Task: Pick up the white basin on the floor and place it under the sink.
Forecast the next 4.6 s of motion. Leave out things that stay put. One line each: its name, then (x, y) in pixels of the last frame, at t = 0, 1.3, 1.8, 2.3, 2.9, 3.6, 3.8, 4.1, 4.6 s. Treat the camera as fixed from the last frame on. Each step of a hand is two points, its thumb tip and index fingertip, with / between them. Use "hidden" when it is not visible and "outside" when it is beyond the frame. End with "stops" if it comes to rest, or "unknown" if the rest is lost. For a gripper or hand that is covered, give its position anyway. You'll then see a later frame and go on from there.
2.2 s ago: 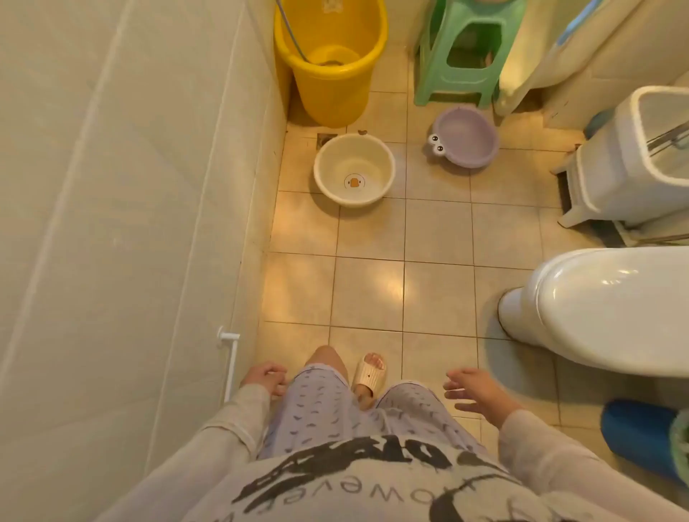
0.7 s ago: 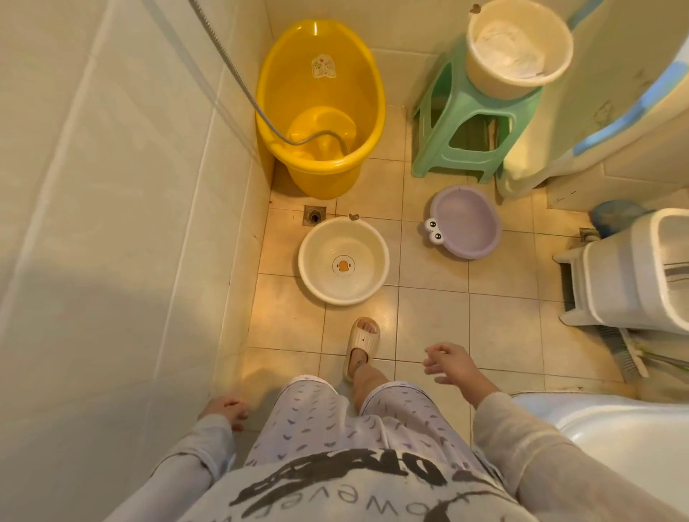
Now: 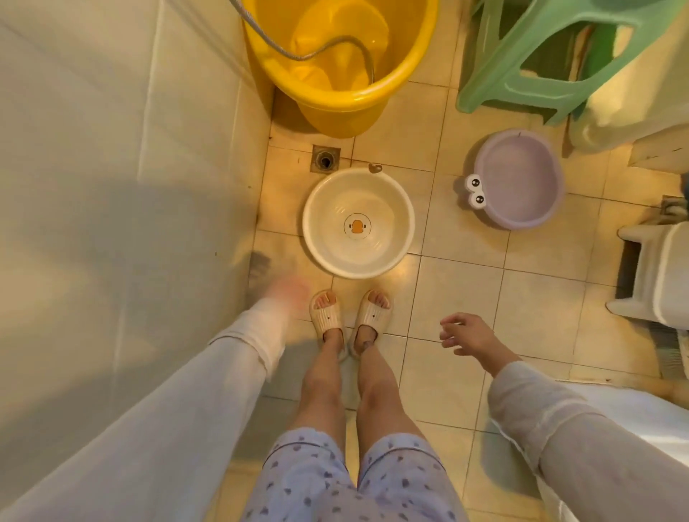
white basin with duck print: (358, 223) (348, 229) (407, 222) (508, 331) outside outside outside outside outside
left hand: (303, 290)/(310, 289) (292, 233)/(287, 235) (284, 235)/(280, 240) (347, 279)/(354, 282) (480, 423)/(479, 434) outside outside outside outside
right hand: (447, 326)/(439, 326) (407, 260)/(408, 258) (520, 272)/(520, 251) (614, 437)/(633, 393) outside outside outside outside outside

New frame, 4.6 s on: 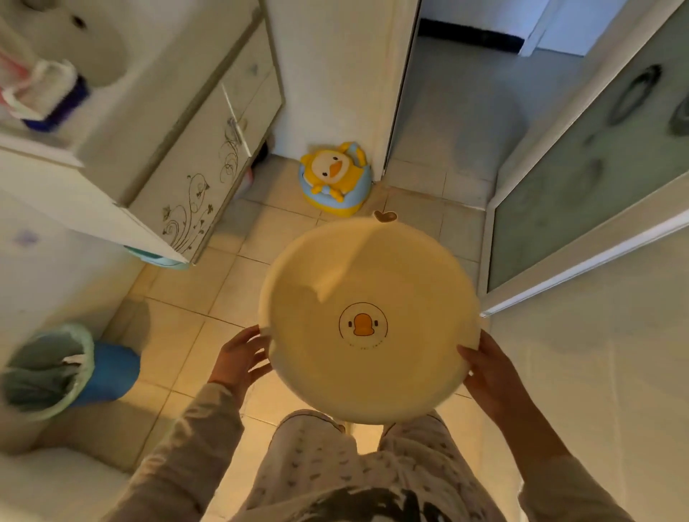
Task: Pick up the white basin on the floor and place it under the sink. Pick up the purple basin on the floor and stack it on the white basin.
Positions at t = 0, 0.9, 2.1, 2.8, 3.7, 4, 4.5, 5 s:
white basin with duck print: (368, 320) (400, 181) (309, 188) (271, 227) (251, 225) stops
left hand: (267, 341)/(273, 328) (347, 238)/(345, 231) (300, 239)/(294, 240) (273, 261)/(269, 260) (260, 259)/(261, 264) (304, 265)/(306, 265) (316, 222)/(316, 220) (381, 252)/(377, 252)
right hand: (457, 351)/(456, 326) (460, 168)/(449, 155) (338, 156)/(331, 159) (294, 206)/(288, 203) (284, 200)/(281, 199) (324, 184)/(320, 184) (356, 148)/(355, 154) (309, 135)/(309, 140)

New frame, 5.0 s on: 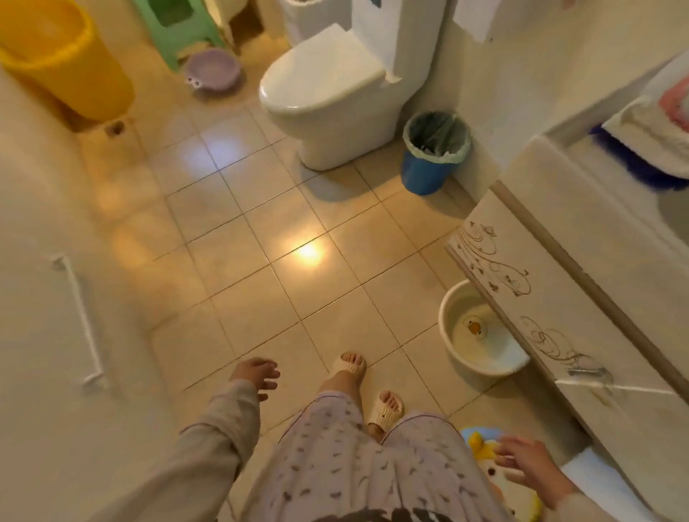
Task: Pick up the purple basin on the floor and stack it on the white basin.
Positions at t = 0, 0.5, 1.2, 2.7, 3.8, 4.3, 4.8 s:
left hand: (270, 371)/(276, 369) (221, 465)/(231, 464) (150, 245)/(157, 244) (90, 32)/(91, 29) outside outside/(118, 5) (178, 60)/(179, 65)
right hand: (501, 445)/(496, 441) (374, 306)/(368, 304) (327, 237)/(326, 240) (213, 49)/(214, 54) outside outside/(181, 3) (228, 62)/(240, 69)

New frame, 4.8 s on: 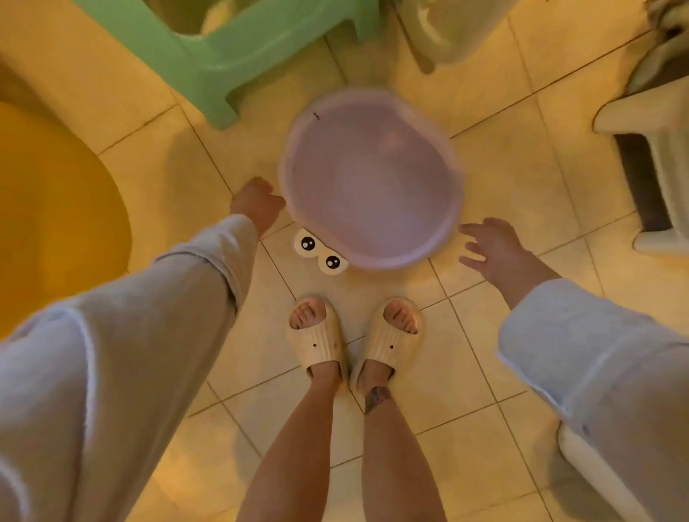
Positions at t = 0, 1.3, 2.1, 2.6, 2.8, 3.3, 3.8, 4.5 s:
purple basin with cartoon eyes: (371, 179) hidden hidden outside outside outside outside outside

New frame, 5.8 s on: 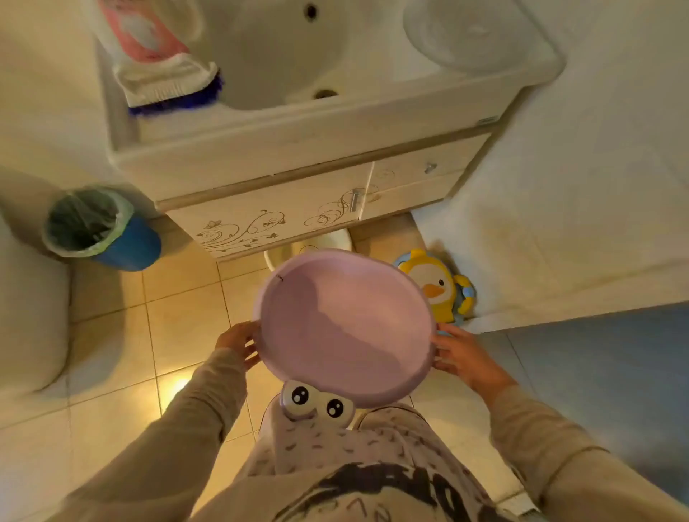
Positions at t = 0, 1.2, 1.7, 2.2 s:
purple basin with cartoon eyes: (344, 326) (335, 290) (321, 266) (310, 248)
left hand: (263, 329)/(262, 327) (299, 307)/(298, 306) unknown
right hand: (427, 334)/(424, 324) (379, 282)/(376, 279) unknown

